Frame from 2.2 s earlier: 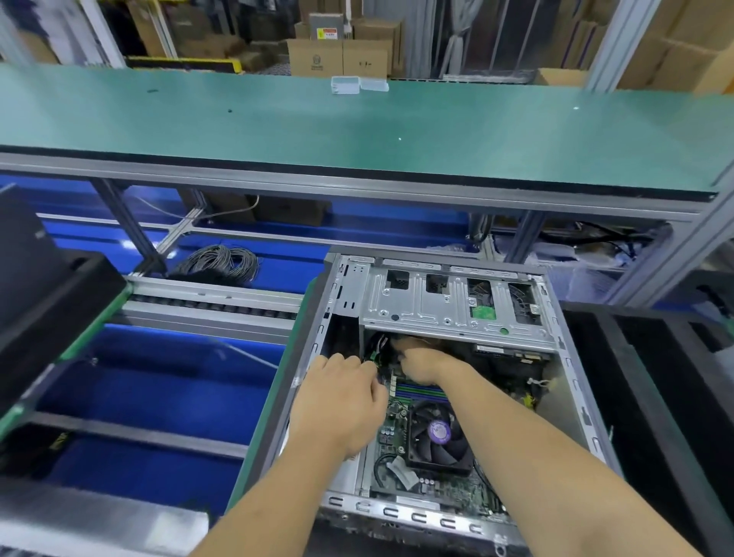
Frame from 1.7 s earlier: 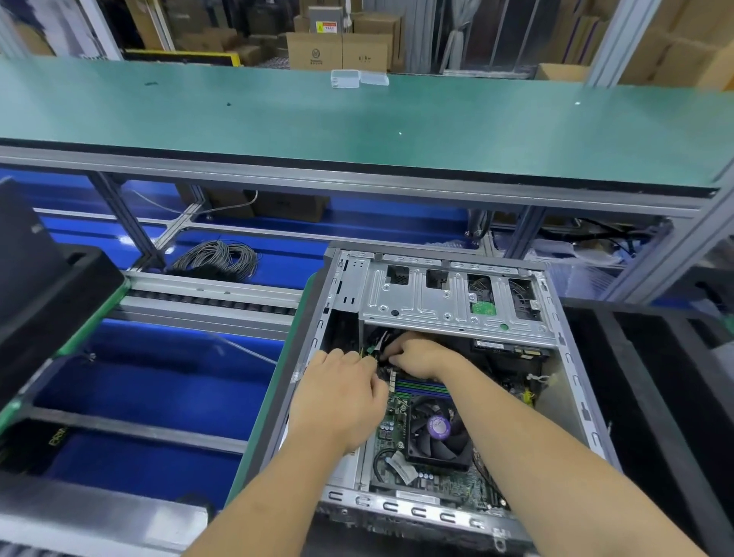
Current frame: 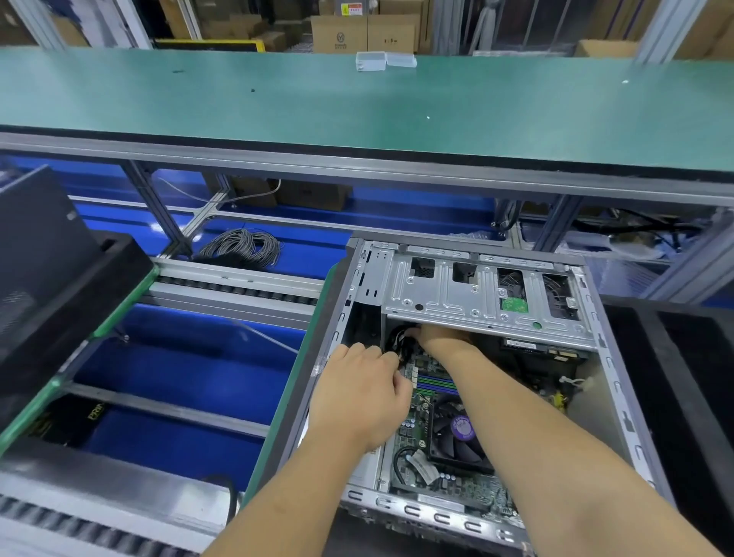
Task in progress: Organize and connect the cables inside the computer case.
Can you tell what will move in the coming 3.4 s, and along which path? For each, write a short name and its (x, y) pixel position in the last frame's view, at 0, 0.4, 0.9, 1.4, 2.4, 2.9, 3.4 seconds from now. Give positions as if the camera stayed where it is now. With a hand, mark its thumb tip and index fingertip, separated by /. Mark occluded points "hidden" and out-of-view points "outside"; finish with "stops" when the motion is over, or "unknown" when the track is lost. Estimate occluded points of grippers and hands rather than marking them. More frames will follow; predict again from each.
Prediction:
black power cable bundle: (400, 341) (406, 341) (408, 337) (420, 339) stops
long thin black cable: (513, 473) (513, 473) (513, 473) (513, 473) (513, 473) (504, 430) (514, 407)
right hand: (405, 332)/(414, 333) (411, 351)/(413, 350) (430, 348)/(426, 342) (437, 404)/(440, 387) (421, 448)/(433, 378) (505, 380)/(503, 391) (419, 400)/(415, 392)

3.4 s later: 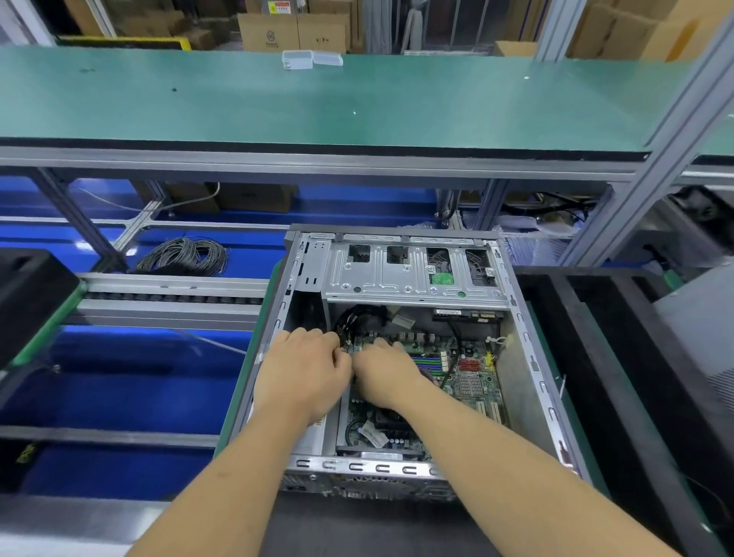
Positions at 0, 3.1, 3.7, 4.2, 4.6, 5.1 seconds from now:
black cable with white tag: (369, 433) (365, 432) (360, 430) (354, 429) (350, 427) (370, 415)
long thin black cable: (450, 370) (450, 370) (450, 370) (450, 370) (450, 370) (439, 392)
right hand: (365, 376)/(361, 370) (386, 437)/(382, 436) (374, 421)/(371, 430) (384, 427)/(386, 433) (347, 416)/(351, 420) (441, 379)/(453, 389)

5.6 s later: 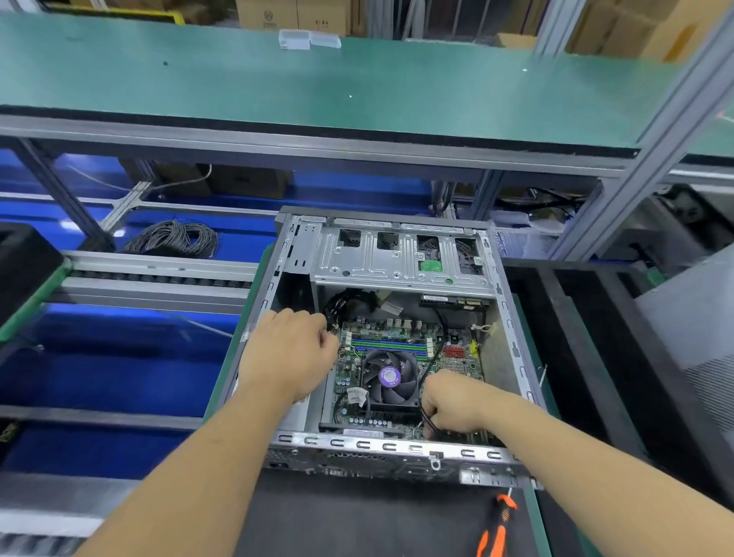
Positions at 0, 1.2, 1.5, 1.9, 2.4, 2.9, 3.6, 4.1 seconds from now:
long thin black cable: (425, 379) (419, 368) (419, 368) (419, 368) (419, 368) (419, 388) (436, 351) (393, 324)
black cable with yellow connector: (474, 343) (464, 337) (446, 338) (423, 361) (435, 340) (435, 340) (435, 340) hidden
right hand: (426, 430)/(442, 430) (472, 354)/(463, 347) (477, 353)/(467, 354) (435, 361)/(433, 362) (499, 416)/(498, 425) (479, 417)/(492, 433) (462, 370)/(484, 371) (411, 328)/(416, 345)

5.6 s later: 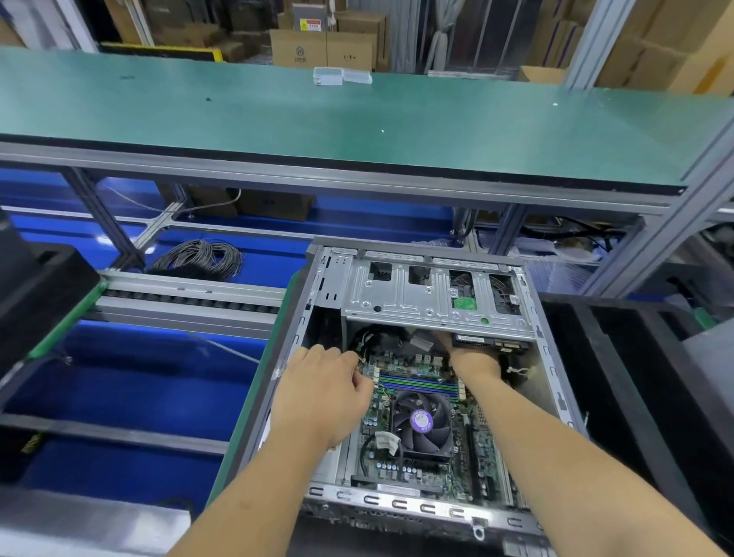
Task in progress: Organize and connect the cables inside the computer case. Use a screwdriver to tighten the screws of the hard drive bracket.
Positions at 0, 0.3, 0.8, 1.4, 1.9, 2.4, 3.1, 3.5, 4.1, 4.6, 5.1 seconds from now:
orange and black screwdriver: outside outside outside outside outside outside outside (521, 134) (430, 184) (385, 229) (389, 243)
long thin black cable: (450, 345) (435, 343) (423, 342) hidden hidden hidden hidden hidden hidden hidden hidden
left hand: (356, 368)/(347, 384) (356, 370)/(347, 382) (356, 370)/(346, 384) (356, 366)/(350, 369) (482, 429)/(472, 451) (473, 433)/(465, 452) (460, 404)/(454, 408) (358, 378)/(346, 385) stops
right hand: (447, 339)/(454, 366) (445, 368)/(426, 370) (420, 353)/(427, 353) (487, 378)/(480, 400) outside/(567, 551) outside (684, 217)/(700, 182) (501, 101)/(517, 102) (411, 161)/(425, 165) (372, 221)/(386, 137) (380, 230)/(392, 161)

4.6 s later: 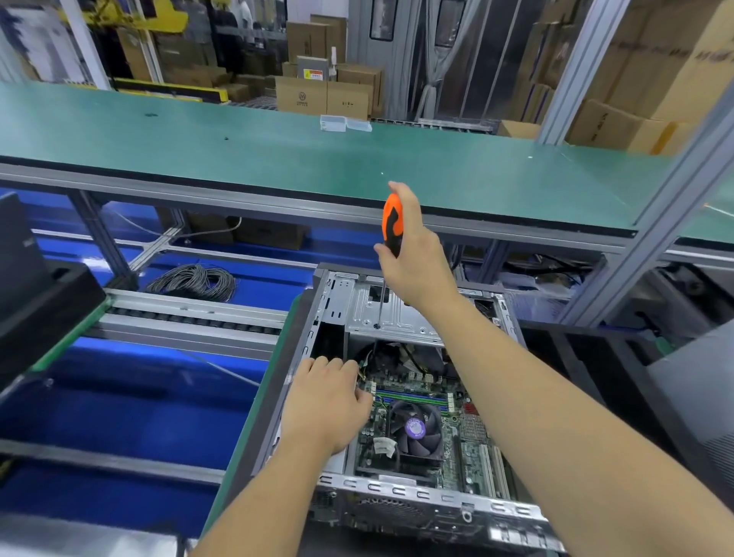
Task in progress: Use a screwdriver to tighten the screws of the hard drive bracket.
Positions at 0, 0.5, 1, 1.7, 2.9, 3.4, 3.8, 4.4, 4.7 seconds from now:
orange and black screwdriver: (391, 255) (393, 266) (413, 280) (395, 274) (392, 262) (390, 262) (388, 259) (393, 263) (393, 265)
left hand: (359, 384)/(350, 389) (359, 384)/(348, 391) (359, 384)/(350, 389) (360, 387)/(354, 387) (344, 366)/(341, 379) (346, 395)/(335, 392) (349, 397)/(338, 391) (358, 361)/(347, 374) (359, 377)/(344, 395)
right hand: (378, 248)/(393, 183) (384, 257)/(397, 201) (405, 272)/(438, 232) (385, 262)/(406, 205) (379, 261)/(392, 202) stops

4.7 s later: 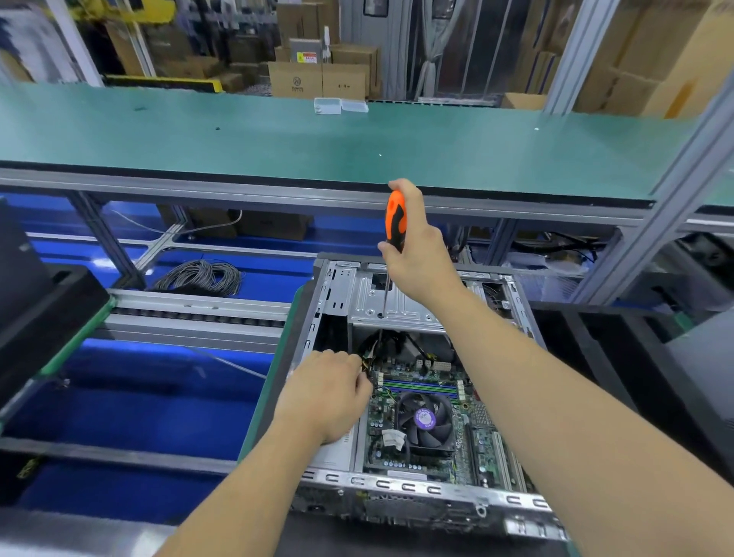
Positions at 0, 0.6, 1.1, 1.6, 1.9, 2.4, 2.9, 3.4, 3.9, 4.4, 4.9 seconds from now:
right hand: (384, 245)/(392, 184) (384, 246)/(393, 187) (386, 247)/(396, 190) (378, 249)/(382, 192) (361, 226)/(384, 207) (377, 226)/(386, 208) (379, 227)/(390, 210) (376, 225)/(386, 207) (378, 228)/(388, 213) (375, 195)/(408, 207) (369, 235)/(380, 215)

